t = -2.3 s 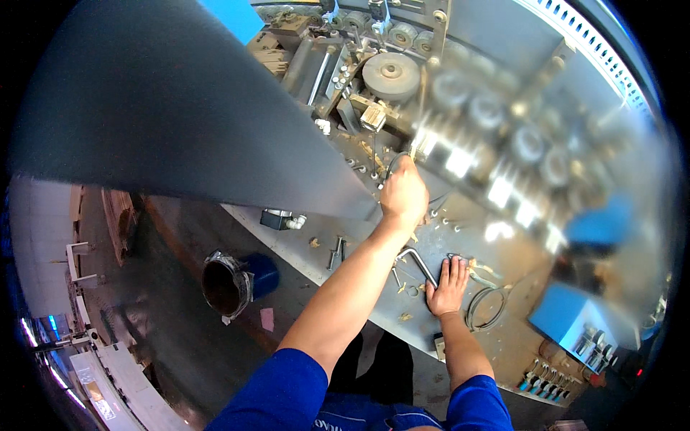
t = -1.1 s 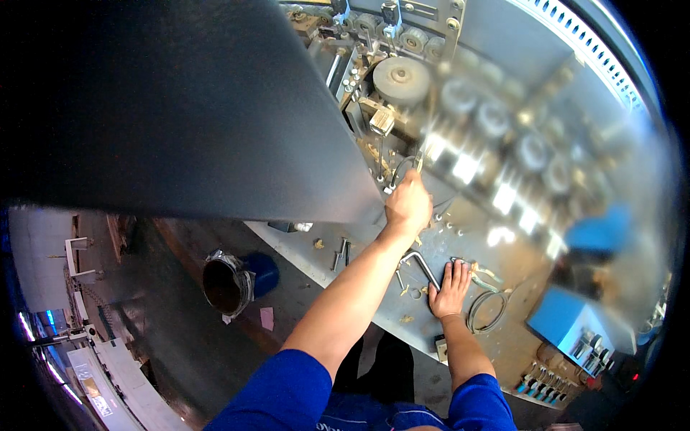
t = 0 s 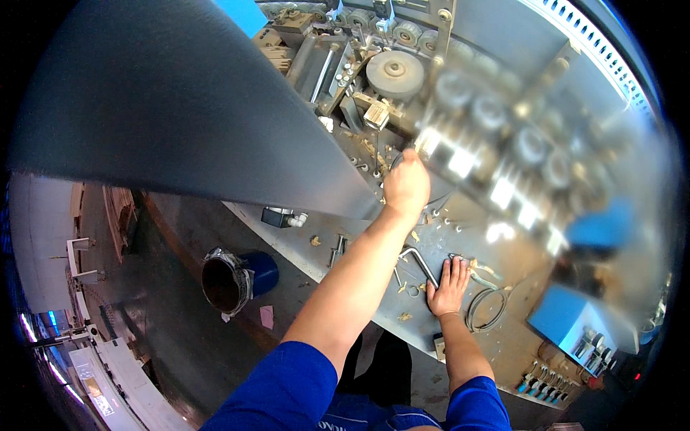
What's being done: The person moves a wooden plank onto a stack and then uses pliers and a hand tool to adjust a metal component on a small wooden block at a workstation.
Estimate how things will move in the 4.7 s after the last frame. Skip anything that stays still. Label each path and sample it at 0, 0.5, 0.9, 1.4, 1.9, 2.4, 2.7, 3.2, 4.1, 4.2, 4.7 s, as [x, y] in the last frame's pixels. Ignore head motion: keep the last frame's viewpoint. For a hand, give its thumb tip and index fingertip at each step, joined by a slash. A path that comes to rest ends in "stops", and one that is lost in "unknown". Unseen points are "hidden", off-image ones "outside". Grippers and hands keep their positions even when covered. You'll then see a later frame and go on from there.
left hand: [414, 168]/[407, 164] [417, 153]/[413, 149] [420, 173]/[413, 167] [420, 156]/[414, 149] [415, 179]/[411, 175] [416, 154]/[410, 151] [414, 173]/[407, 170] [420, 158]/[417, 152] [417, 158]/[412, 152] [418, 164]/[412, 158] [416, 177]/[410, 172]

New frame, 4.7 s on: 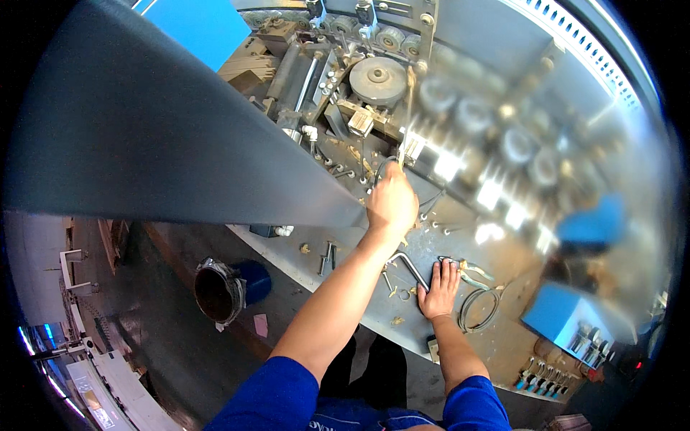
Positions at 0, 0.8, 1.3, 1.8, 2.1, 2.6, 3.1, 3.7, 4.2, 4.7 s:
long glue-coated screwdriver: [405, 136] [406, 152] [406, 156] [401, 130] [401, 129] [398, 132] [398, 126] [399, 133] [401, 144] [379, 265]
left hand: [402, 182]/[396, 177] [411, 200]/[398, 189] [417, 194]/[421, 204] [402, 159]/[393, 173] [402, 158]/[395, 171] [399, 158]/[393, 171] [397, 156]/[389, 168] [399, 162]/[392, 171] [402, 176]/[398, 179] [354, 315]/[353, 301]

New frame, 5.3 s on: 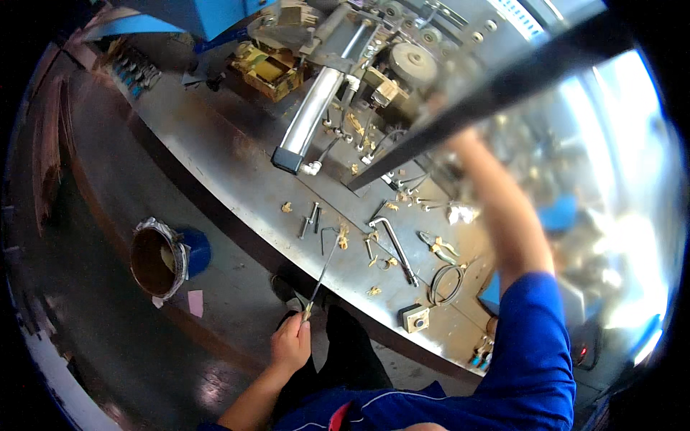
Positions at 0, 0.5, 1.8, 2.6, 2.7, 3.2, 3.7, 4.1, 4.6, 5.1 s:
long glue-coated screwdriver: [322, 274] [301, 271] [302, 265] [298, 271] [294, 272] [295, 274] [296, 276] [300, 276] stops
left hand: [307, 324]/[307, 315] [290, 320]/[292, 312] [292, 311]/[293, 305] [289, 317]/[290, 311] [287, 317]/[288, 311] unknown
right hand: [433, 124]/[431, 110] [437, 114]/[431, 104] [436, 110]/[431, 96] [427, 113]/[434, 115] [429, 115]/[435, 118] [428, 115]/[430, 112] [430, 110]/[427, 106] [436, 111]/[430, 103] [456, 96]/[446, 89] [472, 75]/[463, 69]

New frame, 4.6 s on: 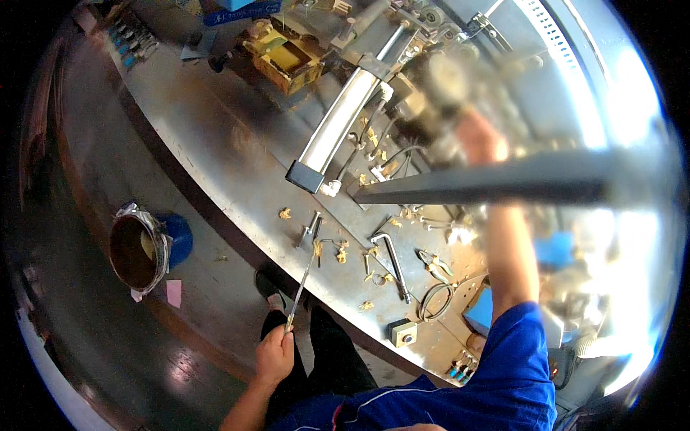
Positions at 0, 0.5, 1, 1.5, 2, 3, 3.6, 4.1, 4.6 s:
long glue-coated screwdriver: [301, 290] [299, 288] [288, 301] [306, 310] [399, 272] stops
curled ring of dried glue: hidden [484, 84] [433, 246] [376, 352] [391, 383] hidden hidden hidden hidden
left hand: [290, 335]/[289, 329] [289, 336]/[287, 328] [278, 352]/[275, 341] [292, 354]/[287, 345] [361, 350]/[352, 322] [586, 156]/[578, 124] [589, 156]/[554, 100] [589, 160]/[556, 96] [586, 133]/[551, 83]
right hand: [480, 120]/[470, 109] [506, 105]/[496, 96] [445, 250]/[444, 233] [388, 353]/[383, 349] [405, 385]/[400, 390] [465, 269]/[472, 260] [479, 172]/[487, 166] [485, 171]/[490, 167] [487, 166]/[490, 163]

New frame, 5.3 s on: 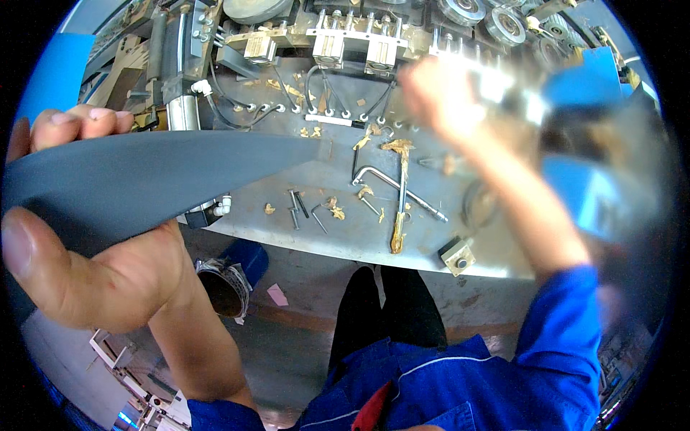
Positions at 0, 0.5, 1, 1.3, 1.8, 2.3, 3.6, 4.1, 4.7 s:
curled ring of dried glue: hidden hidden [490, 199] [489, 197] [525, 168] hidden hidden hidden hidden
small scrap of dried glue: [362, 141] [365, 129] [368, 118] hidden hidden hidden hidden hidden hidden
left hand: [30, 238]/[47, 110] [40, 208]/[64, 113] [46, 155]/[62, 115] [43, 174]/[67, 108] [45, 183]/[60, 111] [44, 205]/[55, 124] [42, 239]/[50, 147] [41, 245]/[47, 156] [47, 252]/[44, 163]
right hand: [411, 90]/[410, 83] [365, 145]/[360, 133] [372, 137]/[378, 134] [478, 198]/[493, 194] [517, 177]/[528, 171] [488, 140]/[497, 129] [530, 25]/[532, 27] [533, 22]/[534, 27] [534, 28]/[532, 24]

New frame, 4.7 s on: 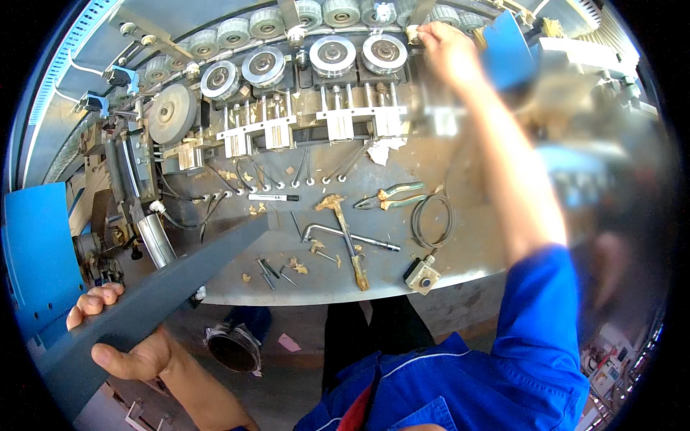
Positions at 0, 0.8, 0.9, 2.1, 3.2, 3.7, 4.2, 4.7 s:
left hand: [101, 353]/[80, 306] [101, 360]/[80, 310] [102, 359]/[80, 311] [109, 360]/[83, 314] [109, 363]/[81, 314] [114, 368]/[86, 308] [113, 356]/[87, 310] [115, 362]/[85, 319]

